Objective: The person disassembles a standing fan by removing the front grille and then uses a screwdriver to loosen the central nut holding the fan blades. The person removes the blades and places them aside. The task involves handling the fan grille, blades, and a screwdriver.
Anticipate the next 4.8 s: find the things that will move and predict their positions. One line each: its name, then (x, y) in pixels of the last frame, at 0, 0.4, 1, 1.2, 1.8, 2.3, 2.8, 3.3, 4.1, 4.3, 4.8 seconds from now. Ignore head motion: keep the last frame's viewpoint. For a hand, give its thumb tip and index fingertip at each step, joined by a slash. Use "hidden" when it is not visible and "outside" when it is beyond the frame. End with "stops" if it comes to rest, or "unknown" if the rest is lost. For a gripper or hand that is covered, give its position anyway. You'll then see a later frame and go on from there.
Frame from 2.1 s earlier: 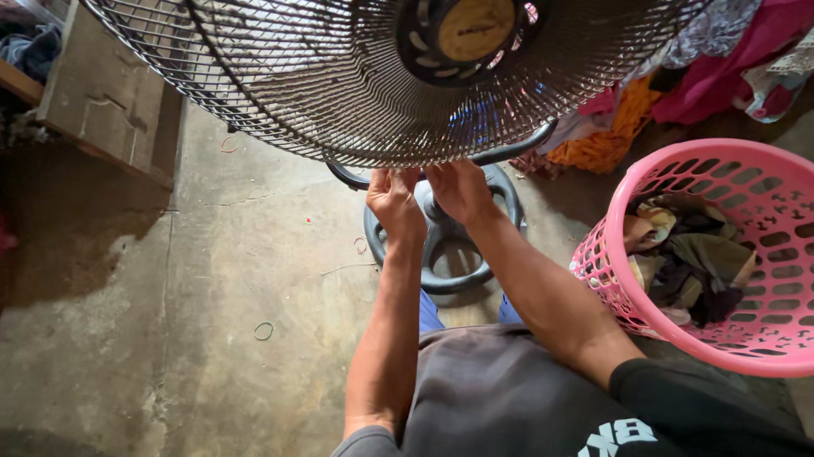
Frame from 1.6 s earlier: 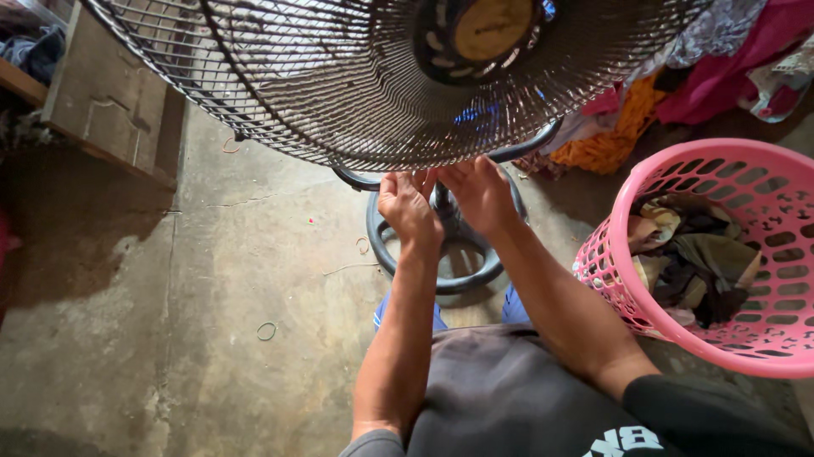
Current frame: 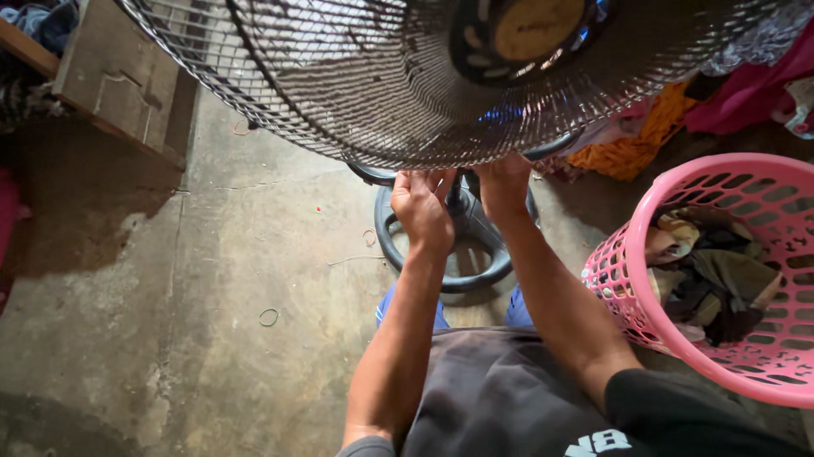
round wire front fan grille: (496, 53) (494, 59) (500, 65) (507, 61) (484, 60) (474, 56) (464, 53) (479, 52) (467, 49) stops
left hand: (414, 161)/(422, 154) (405, 166)/(418, 154) (411, 163)/(416, 152) (413, 164)/(419, 154) (406, 159)/(411, 145) (400, 168)/(413, 153) (389, 150)/(393, 145) (394, 151)/(407, 151) (384, 160)/(391, 141) (452, 157)/(443, 153) (455, 151)/(444, 146)
right hand: (474, 154)/(473, 143) (477, 154)/(474, 144) (475, 128)/(460, 137) (474, 133)/(459, 139) (456, 141)/(442, 145) (453, 157)/(447, 162) (447, 164)/(439, 165) (444, 172)/(444, 163) (532, 131)/(532, 119) (527, 134)/(531, 121) (529, 143)/(535, 123)

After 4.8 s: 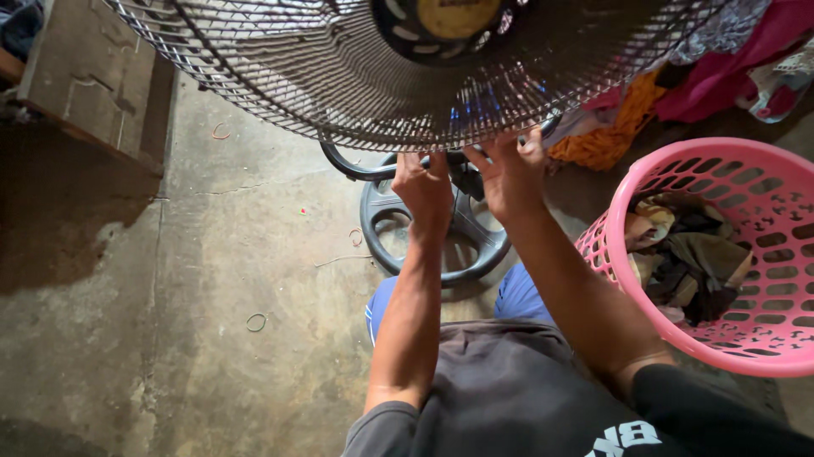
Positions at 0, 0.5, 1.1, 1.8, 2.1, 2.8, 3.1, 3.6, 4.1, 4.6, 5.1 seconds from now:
round wire front fan grille: (439, 41) (440, 47) (438, 44) (451, 38) (474, 39) (467, 41) (461, 33) (433, 32) (445, 33) outside outside
left hand: (436, 142)/(425, 138) (427, 151)/(434, 148) (428, 142)/(426, 158) (431, 141)/(427, 150) (422, 134)/(433, 140) (427, 139)/(425, 136) (385, 137)/(389, 127) (286, 108)/(266, 103) (306, 108)/(287, 105) (283, 120)/(297, 94) (256, 70)/(250, 64)
right hand: (507, 131)/(513, 111) (512, 130)/(512, 114) (513, 137)/(508, 110) (520, 136)/(517, 111) (522, 137)/(513, 111) (514, 137)/(515, 105) (511, 131)/(515, 108) (568, 84)/(569, 68) (603, 76)/(558, 77) (634, 89)/(606, 69) (637, 69)/(611, 62)

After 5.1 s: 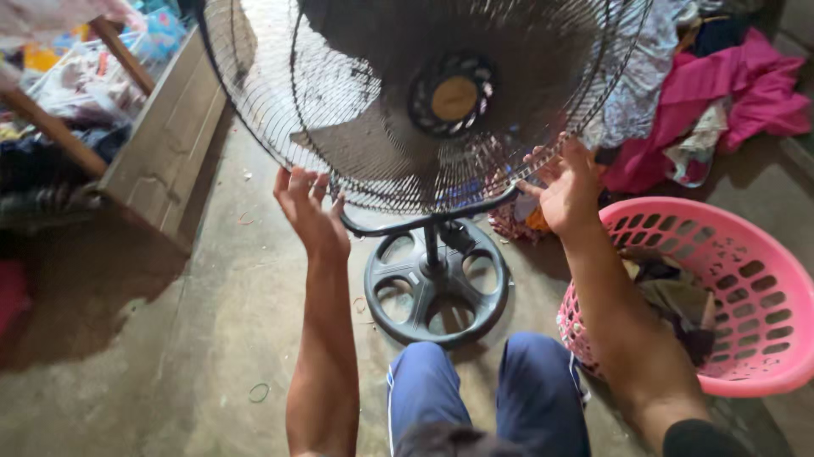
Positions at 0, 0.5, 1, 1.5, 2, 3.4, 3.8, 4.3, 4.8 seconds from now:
round wire front fan grille: (445, 96) (462, 170) (516, 258) (575, 368) outside outside (174, 436) (178, 350) (199, 346)
left hand: (294, 175)/(285, 168) (212, 207)/(274, 201) (173, 299)/(238, 286) (118, 384)/(220, 355) outside outside outside (45, 456)/(39, 439) (95, 418)/(89, 408)
right hand: (573, 142)/(557, 136) (705, 122)/(629, 145) outside/(772, 143) outside outside (402, 443)/(395, 383) (312, 360)/(309, 321) (262, 300)/(264, 278) (260, 302)/(263, 280)

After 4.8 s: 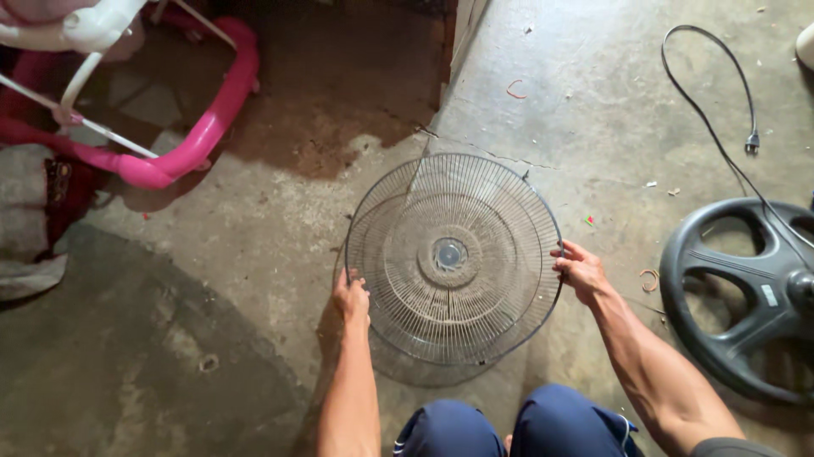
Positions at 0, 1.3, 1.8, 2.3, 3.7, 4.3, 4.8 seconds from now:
round wire front fan grille: (450, 256) (420, 276) stops
left hand: (356, 276)/(348, 263) (468, 390)/(463, 364) outside unknown
right hand: (552, 257)/(553, 233) (604, 363)/(598, 331) outside unknown

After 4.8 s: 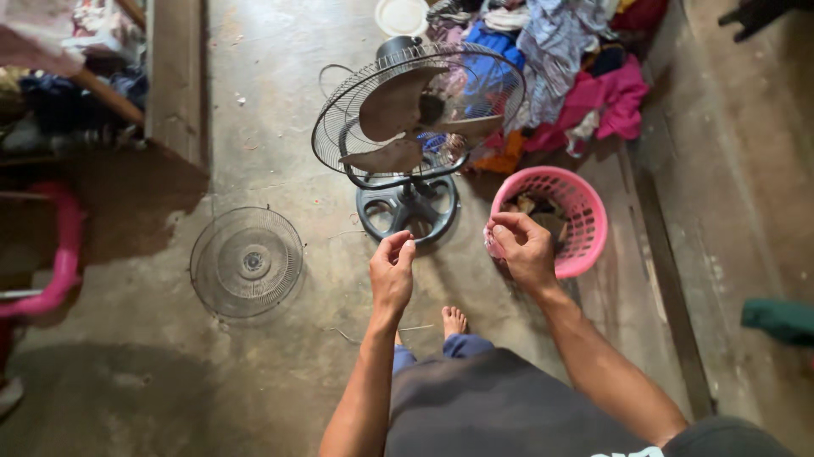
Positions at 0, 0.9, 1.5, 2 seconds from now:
three-blade metal fan propeller: (417, 122) (418, 68) (410, 44) (410, 59)
left hand: (409, 242)/(408, 233) (415, 96)/(394, 78) (403, 70)/(388, 43) (405, 77)/(391, 57)
right hand: (496, 227)/(493, 218) (437, 78)/(439, 69) (442, 48)/(435, 37) (434, 68)/(433, 59)

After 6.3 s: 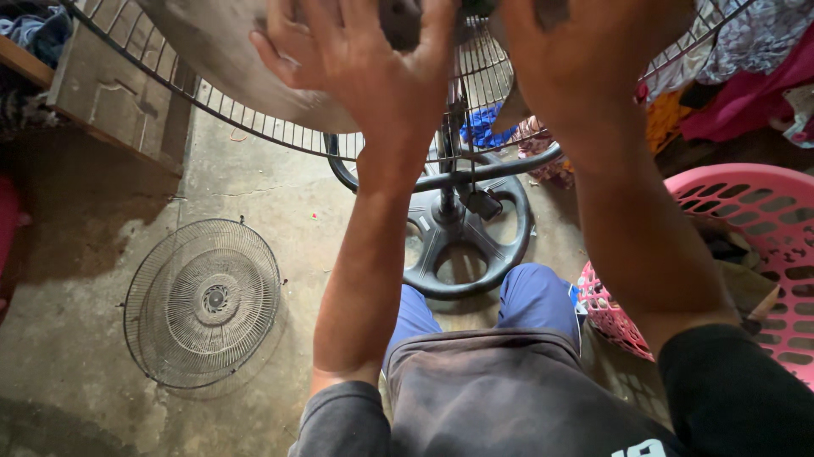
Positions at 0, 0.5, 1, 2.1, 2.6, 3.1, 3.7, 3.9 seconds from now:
three-blade metal fan propeller: (458, 13) outside outside outside outside (461, 3) outside outside
left hand: outside outside outside (442, 4)/outside (466, 34)/(438, 10) (462, 56)/outside (457, 60)/(407, 2) (459, 60)/(418, 2)

